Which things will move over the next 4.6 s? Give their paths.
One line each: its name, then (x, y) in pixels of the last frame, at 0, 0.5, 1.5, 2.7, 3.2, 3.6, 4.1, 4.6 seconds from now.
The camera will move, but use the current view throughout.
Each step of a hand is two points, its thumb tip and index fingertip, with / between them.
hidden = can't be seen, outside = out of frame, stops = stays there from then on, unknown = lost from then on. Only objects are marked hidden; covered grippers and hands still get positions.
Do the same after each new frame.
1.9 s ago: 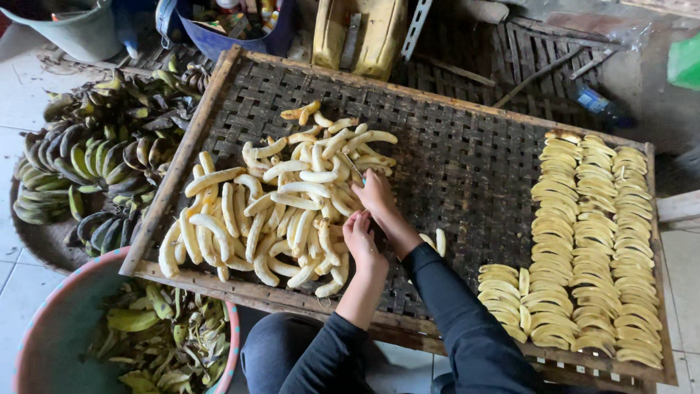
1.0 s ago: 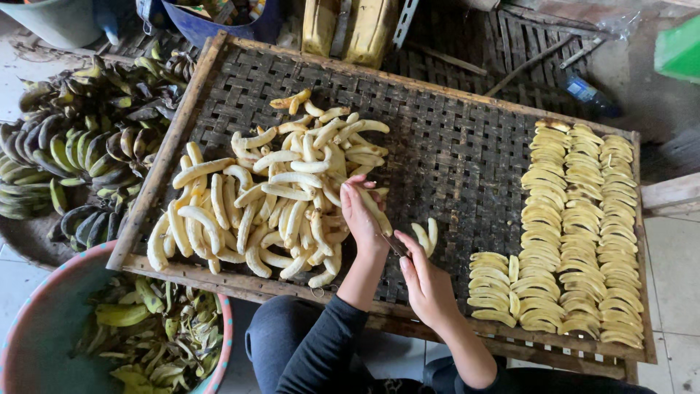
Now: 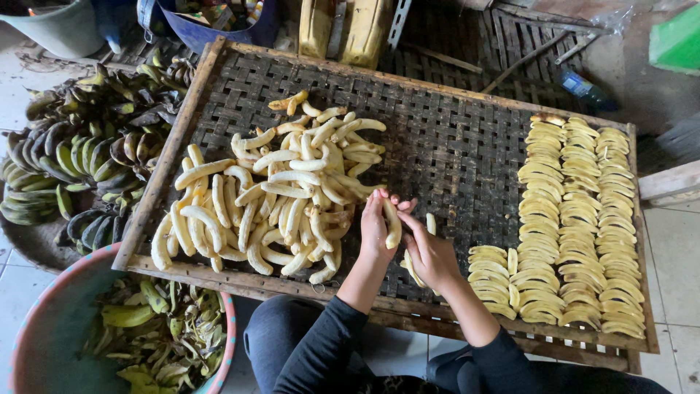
knife with teal handle: hidden hidden (360, 114) (403, 247) hidden hidden hidden (405, 183)
peeled banana: (392, 222) (405, 233) hidden hidden hidden hidden hidden hidden
peeled banana: (363, 125) (363, 125) (354, 125) (384, 215) (397, 229) (409, 234) (416, 249) (419, 235)
left hand: (376, 192)/(384, 198) (398, 200)/(406, 206) (365, 214)/(371, 208) (353, 190)/(370, 183) (373, 197)/(384, 197) (391, 202)/(401, 204) (402, 217)/(426, 210) (372, 210)/(382, 207)
right hand: (407, 237)/(403, 211) (419, 230)/(415, 210) (358, 121)/(356, 93) (415, 259)/(408, 232) (418, 247)/(411, 223) (422, 242)/(417, 218) (427, 240)/(426, 221) (400, 186)/(410, 170)

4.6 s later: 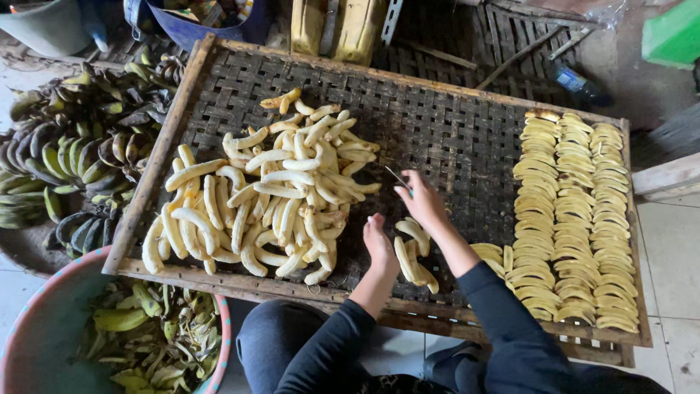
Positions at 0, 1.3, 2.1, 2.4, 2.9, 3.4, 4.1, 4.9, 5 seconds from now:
knife with teal handle: (399, 181) (390, 239) hidden hidden hidden (363, 177) (388, 213) (399, 251) (399, 250)
peeled banana: hidden (364, 203) (383, 220) (390, 224) (401, 235) (403, 238) hidden hidden hidden
peeled banana: hidden hidden hidden hidden hidden hidden (351, 186) (374, 219) (376, 220)
left hand: (366, 208)/(376, 205) (330, 179)/(348, 177) (361, 189)/(373, 191) (373, 192)/(384, 197) (390, 207)/(407, 198) (331, 197)/(341, 189) (324, 181)/(316, 169) (339, 185)/(355, 183) (348, 187)/(362, 186)
right hand: (394, 184)/(404, 168) (399, 252)/(393, 227) (401, 238)/(396, 213) (402, 230)/(400, 206) (417, 221)/(418, 204) (353, 177)/(354, 161) (374, 194)/(368, 204) (403, 260)/(397, 233) (403, 257)/(398, 231)

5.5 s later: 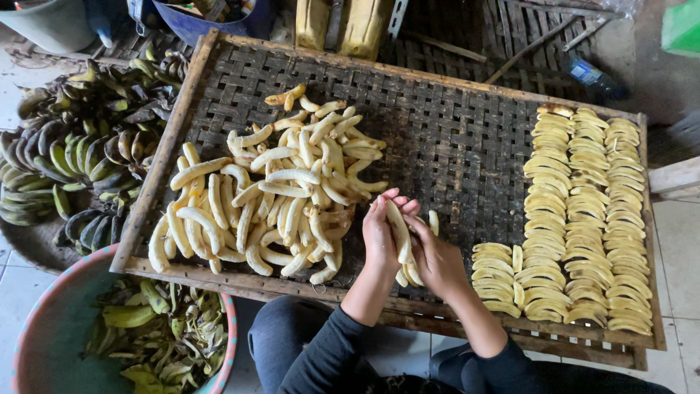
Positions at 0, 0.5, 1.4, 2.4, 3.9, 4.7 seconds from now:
peeled banana: (399, 230) (413, 240) (417, 253) hidden hidden hidden
peeled banana: hidden hidden (358, 191) (374, 207) (404, 228) (400, 234)
left hand: (379, 197)/(394, 192) (389, 209)/(411, 206) (336, 193)/(335, 188) (346, 186)/(359, 177) (387, 199)/(399, 202) (383, 208)/(407, 204)
right hand: (413, 242)/(410, 216) (420, 229)/(421, 210) (377, 189)/(361, 169) (411, 256)/(406, 228) (415, 235)/(414, 210) (438, 206)/(443, 190)

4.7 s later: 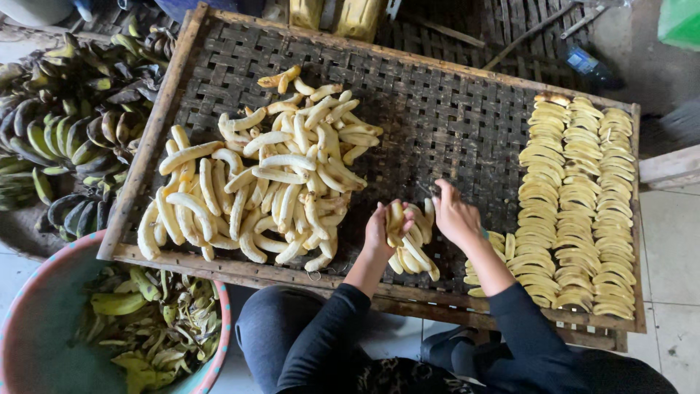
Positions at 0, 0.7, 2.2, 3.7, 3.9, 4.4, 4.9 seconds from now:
peeled banana: (395, 221) (412, 207) (427, 219) (499, 207) (494, 208) (508, 219) hidden
short banana slice: hidden hidden (479, 221) (496, 228) stops
left hand: (378, 195)/(402, 191) (393, 179)/(413, 169) (426, 191)/(438, 186) (436, 202)/(432, 194) (438, 203)/(432, 195) (437, 204)/(435, 198) (438, 206)/(439, 199)
right hand: (433, 194)/(439, 177) (407, 193)/(413, 197) (472, 212)/(470, 208) (495, 204)/(489, 204) (482, 206)/(474, 198) (492, 213)/(491, 207) (471, 220)/(479, 205)

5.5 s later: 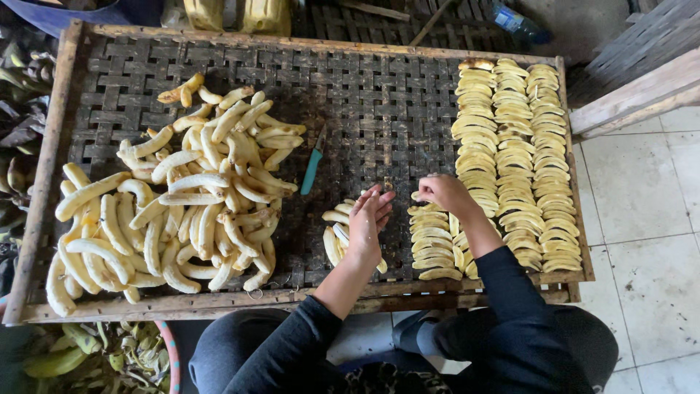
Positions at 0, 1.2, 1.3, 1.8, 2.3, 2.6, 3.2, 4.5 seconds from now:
curved banana slice: hidden hidden hidden (415, 185) (433, 190) (439, 189) stops
curved banana slice: hidden hidden hidden hidden (345, 213) (363, 191) (425, 179) (433, 198)
curved banana slice: hidden hidden hidden hidden hidden hidden (395, 143) (430, 183)
left hand: (375, 193)/(380, 186) (357, 166)/(363, 161) (358, 169)/(365, 164) (362, 238)/(370, 227) (355, 242)/(359, 236) (367, 197)/(360, 190) (397, 150)/(392, 135) (361, 243)/(366, 232)
right hand: (410, 197)/(418, 192) (343, 198)/(348, 189) (342, 192)/(345, 183) (415, 190)/(412, 183) (434, 188)/(430, 184) (379, 204)/(372, 193) (423, 175)/(422, 169) (429, 186)/(431, 182)

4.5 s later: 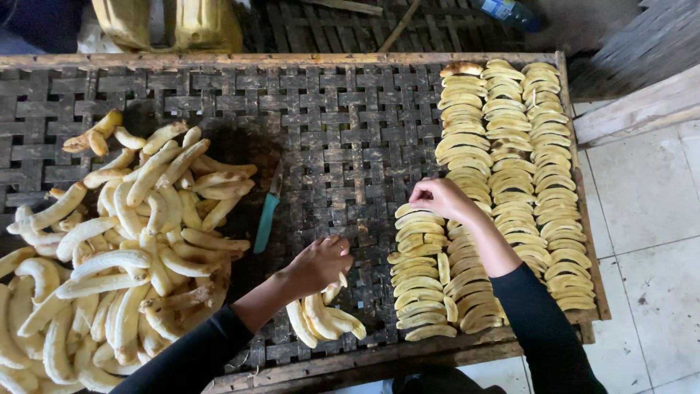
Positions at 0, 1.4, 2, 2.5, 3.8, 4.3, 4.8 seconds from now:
curved banana slice: hidden hidden (379, 207) (421, 190) (425, 204) stops
curved banana slice: hidden hidden hidden hidden (322, 221) (423, 176) (428, 178)
curved banana slice: hidden hidden hidden hidden hidden (321, 218) (360, 195)
left hand: (339, 281)/(344, 267) (327, 287)/(339, 257) (325, 279)/(327, 250) (328, 277)/(331, 265) (316, 213)/(312, 205) (318, 209)/(321, 200) (340, 202)/(353, 184)
right hand: (414, 205)/(415, 201) (406, 210)/(404, 200) (383, 213)/(380, 206) (430, 187)/(427, 182) (327, 250)/(320, 241) (435, 169)/(437, 164) (399, 184)/(379, 188)

